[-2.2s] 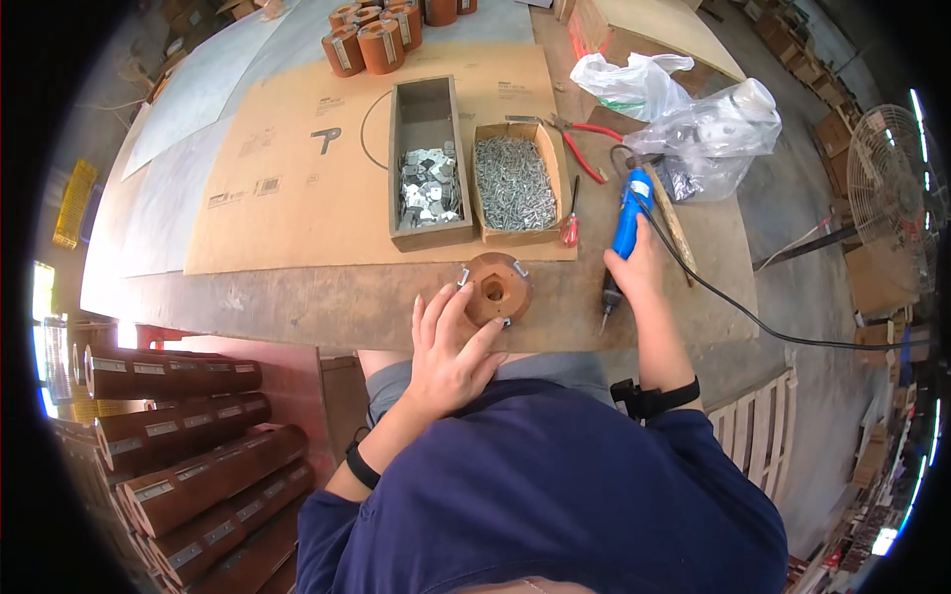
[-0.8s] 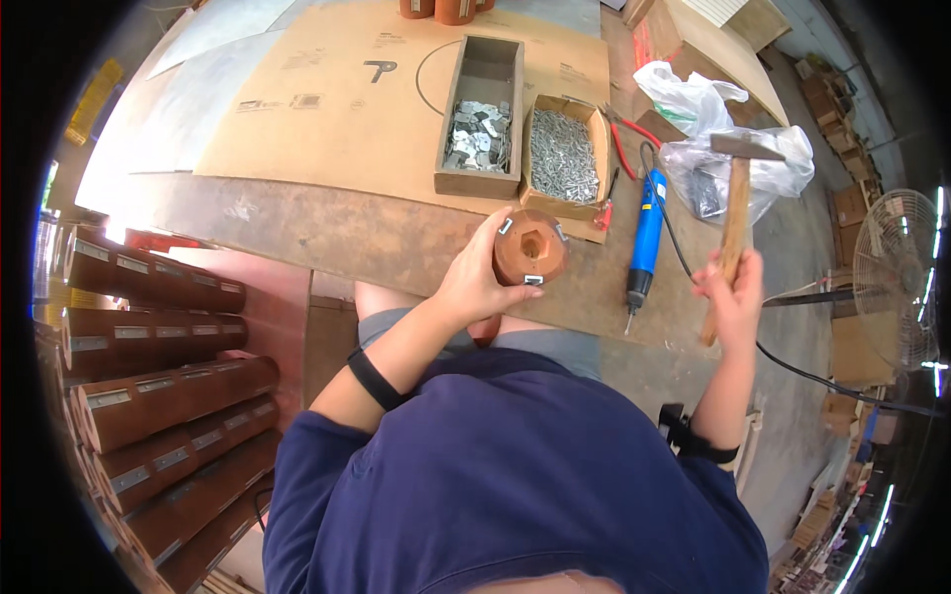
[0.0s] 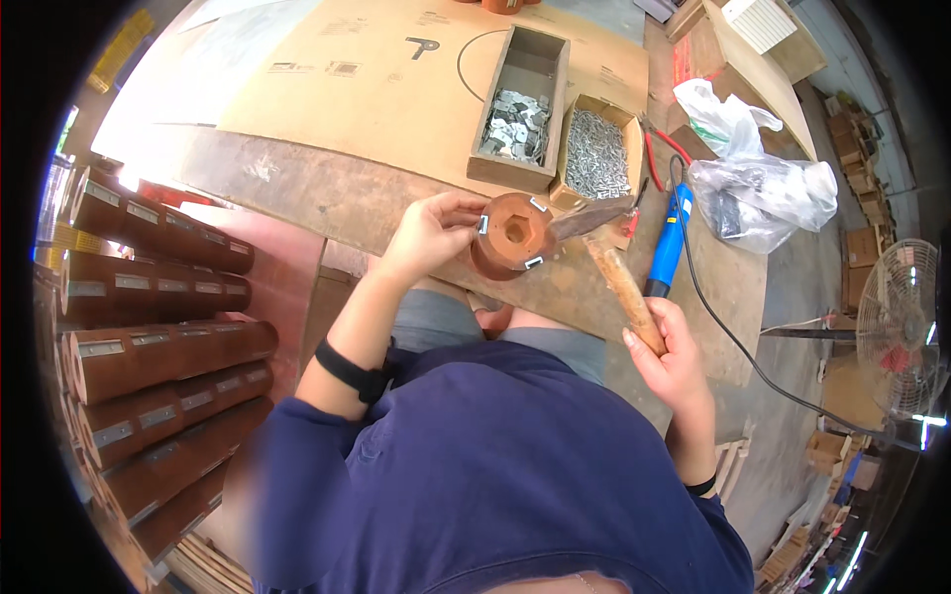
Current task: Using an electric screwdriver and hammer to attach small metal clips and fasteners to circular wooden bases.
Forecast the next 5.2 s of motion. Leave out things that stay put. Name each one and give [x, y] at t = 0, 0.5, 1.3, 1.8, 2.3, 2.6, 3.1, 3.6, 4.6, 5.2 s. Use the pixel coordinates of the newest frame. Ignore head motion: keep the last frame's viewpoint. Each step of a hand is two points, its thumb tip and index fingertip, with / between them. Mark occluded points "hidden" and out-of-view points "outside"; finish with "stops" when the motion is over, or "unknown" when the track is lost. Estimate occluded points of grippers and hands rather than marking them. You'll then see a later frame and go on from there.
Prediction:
round wooden base: [513, 235] [511, 232] hidden hidden [508, 230] [511, 230] [505, 232] [505, 236] [503, 230] [546, 253]
wooden-handled hammer: [618, 276] [564, 244] [536, 238] [544, 236] [547, 229] [554, 219] [538, 235] [534, 240] [712, 239] [710, 243]
left hand: [462, 241]/[484, 199] [528, 269]/[483, 198] unknown
right hand: [630, 334]/[643, 305] [597, 310]/[606, 263] [584, 299]/[581, 250] [587, 302]/[583, 249] [588, 294]/[583, 241] [591, 296]/[593, 241] [582, 304]/[577, 253] [581, 306]/[577, 255] [699, 247]/[711, 231] [645, 275]/[666, 259]

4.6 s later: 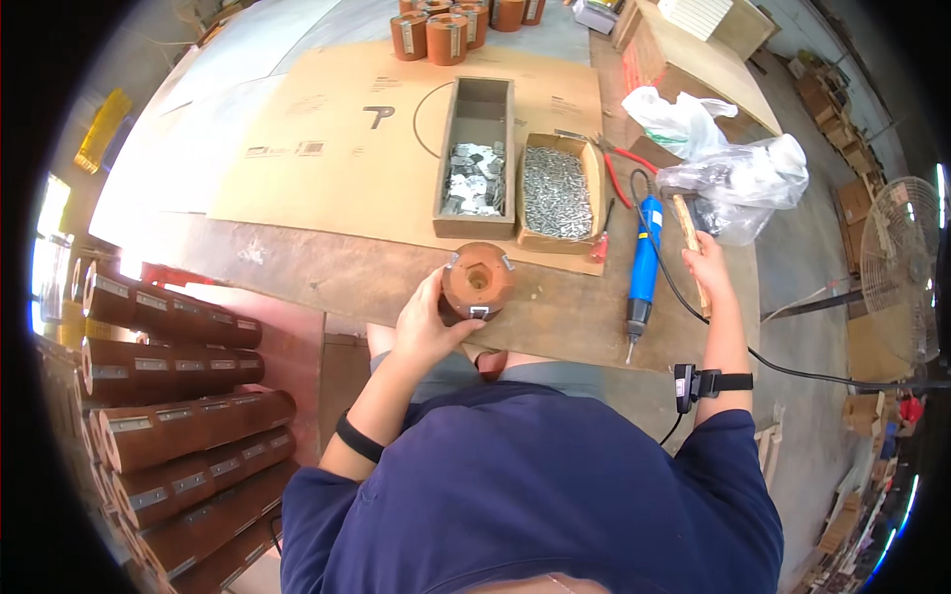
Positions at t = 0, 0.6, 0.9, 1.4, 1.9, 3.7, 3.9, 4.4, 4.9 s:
round wooden base: [477, 281] [523, 293] [535, 294] [554, 284] stops
left hand: [477, 324]/[448, 267] [516, 335]/[491, 279] [526, 338]/[501, 285] [508, 285]/[497, 249] [447, 178]/[442, 173] [536, 255]/[531, 249] [534, 255]/[527, 250] [535, 254]/[526, 249] [544, 274]/[545, 269]
right hand: [681, 253]/[690, 234] [628, 294]/[646, 274] [627, 274]/[662, 252] stops

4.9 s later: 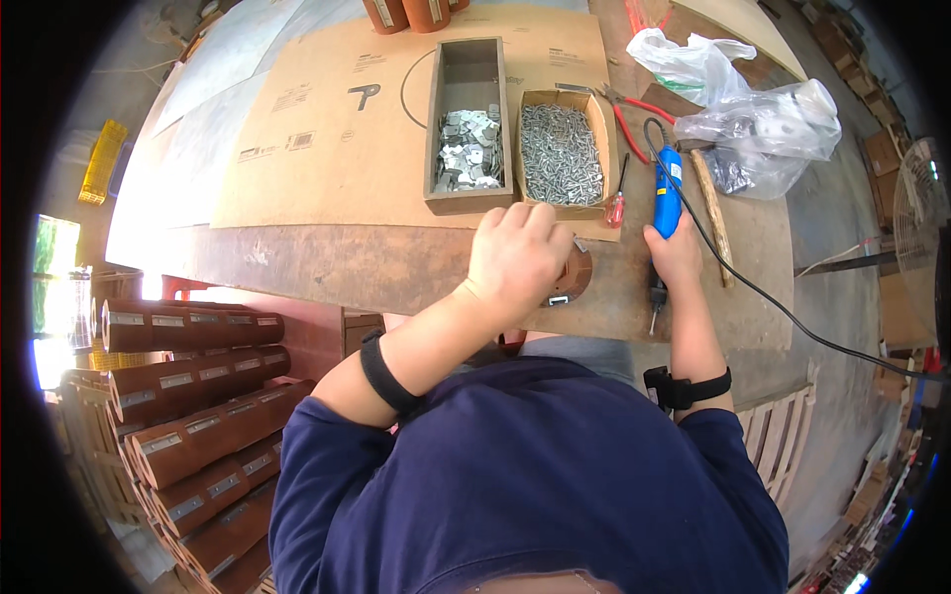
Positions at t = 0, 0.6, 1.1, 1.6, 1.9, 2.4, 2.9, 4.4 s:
round wooden base: [568, 270] [568, 270] [568, 270] [549, 265] stops
left hand: [551, 248]/[551, 244] [543, 308]/[556, 299] [544, 306]/[557, 273] [530, 303]/[548, 276] [538, 312]/[546, 280] [543, 311]/[548, 285] [543, 311]/[548, 285] [549, 170]/[557, 166]

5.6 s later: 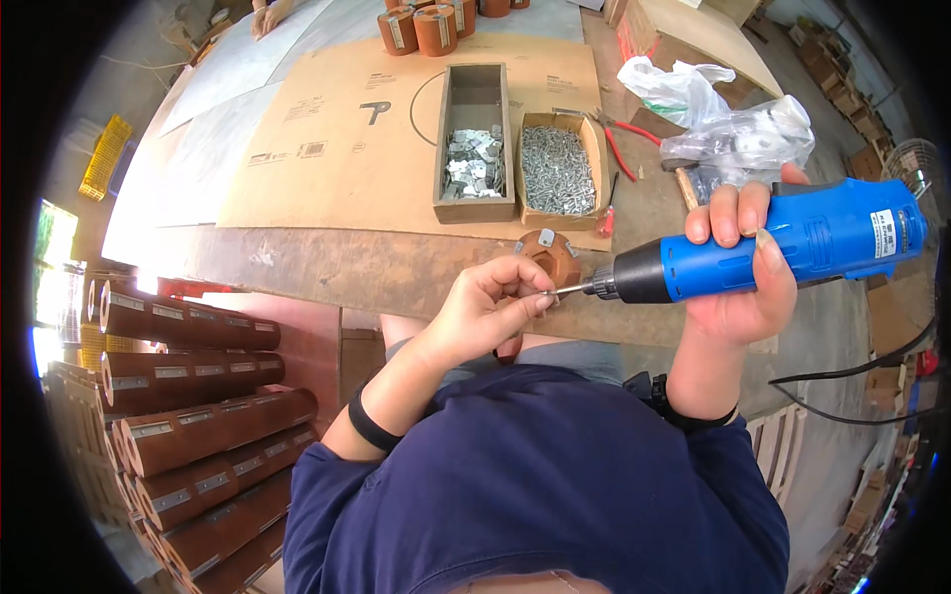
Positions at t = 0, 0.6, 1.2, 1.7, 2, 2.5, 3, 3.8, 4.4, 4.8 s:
round wooden base: [547, 260] [547, 260] [544, 264] [544, 264] [545, 267] [546, 268] [545, 269] [550, 264] [528, 258] [521, 265]
blue electric screwdriver: [758, 249] [752, 247] [720, 199] [710, 195] [691, 176] [672, 159] [664, 157] [717, 233] [685, 267] [685, 268]
small metal clip plate: [545, 238] [545, 238] [545, 238] [545, 238] [545, 238] [545, 238] [545, 238] [545, 238] [556, 248] [543, 279]
left hand: [543, 304]/[543, 290] [543, 305]/[546, 296] [529, 303]/[552, 284] [532, 309]/[549, 282] [556, 313]/[552, 265] [555, 312]/[549, 277] [550, 308]/[546, 278] [543, 308]/[545, 276] [501, 299]/[518, 266] [527, 306]/[521, 272]
right hand: [768, 258]/[788, 155] [728, 263]/[766, 146] [629, 222]/[670, 134] [589, 233]/[633, 155] [570, 228]/[607, 151] [563, 220]/[586, 145] [559, 221]/[583, 144] [705, 215]/[715, 195] [681, 246]/[680, 250] [681, 245]/[679, 249]

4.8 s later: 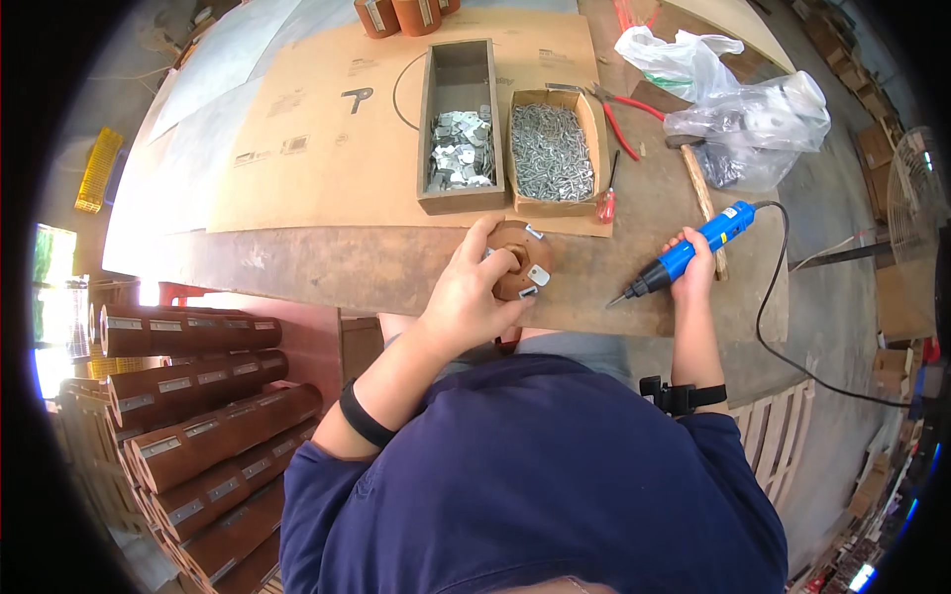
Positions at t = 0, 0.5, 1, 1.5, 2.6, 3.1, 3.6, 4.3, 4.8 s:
round wooden base: [514, 260] [527, 261] [526, 259] [525, 259] [542, 258] stops
left hand: [523, 300]/[515, 266] [536, 300]/[551, 266] [520, 299]/[534, 281] [511, 282]/[529, 273] [541, 302]/[540, 269] [540, 304]/[544, 273] [543, 303]/[541, 273] [543, 207]/[546, 186] [539, 187]/[535, 174]

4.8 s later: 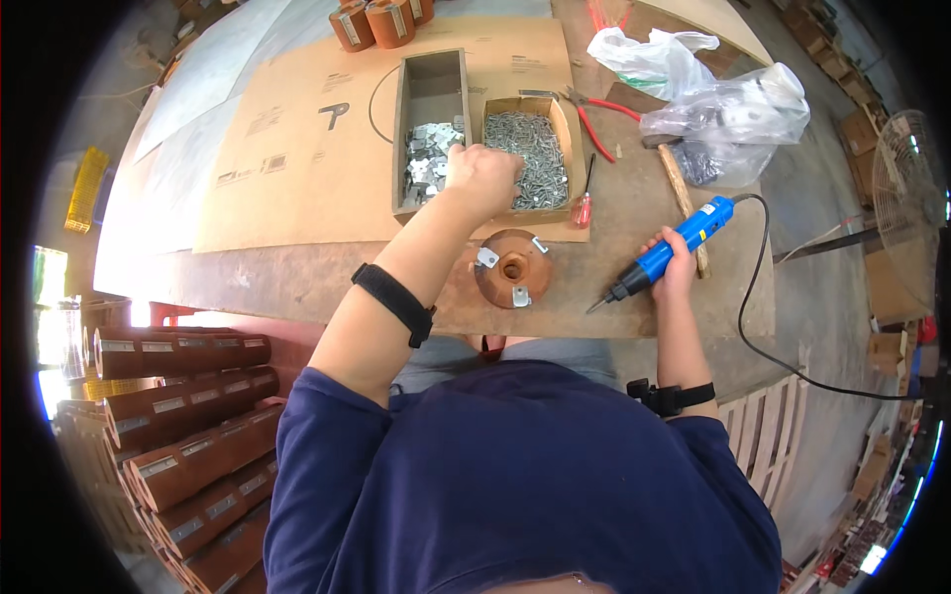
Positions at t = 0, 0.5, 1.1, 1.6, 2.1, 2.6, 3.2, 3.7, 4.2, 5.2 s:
blue electric screwdriver: [670, 249] [669, 249] [672, 249] [669, 249] [718, 224] [736, 258] [739, 266] [703, 207] [698, 224] [622, 150]
left hand: [513, 195]/[508, 182] [505, 186]/[513, 181] [513, 178]/[514, 177] [528, 164]/[516, 159] [527, 299]/[525, 290] [528, 322]/[526, 315] [527, 312]/[529, 302] [503, 308]/[525, 283] [513, 308]/[527, 280] [535, 305]/[521, 271]
right hand: [666, 227]/[664, 231] [667, 226]/[662, 232] [666, 228]/[663, 231] [666, 226]/[663, 230] [724, 198]/[723, 165] [760, 266]/[763, 157] [701, 279]/[752, 144] [584, 235]/[639, 133] [555, 249]/[611, 157] [507, 232]/[535, 146]

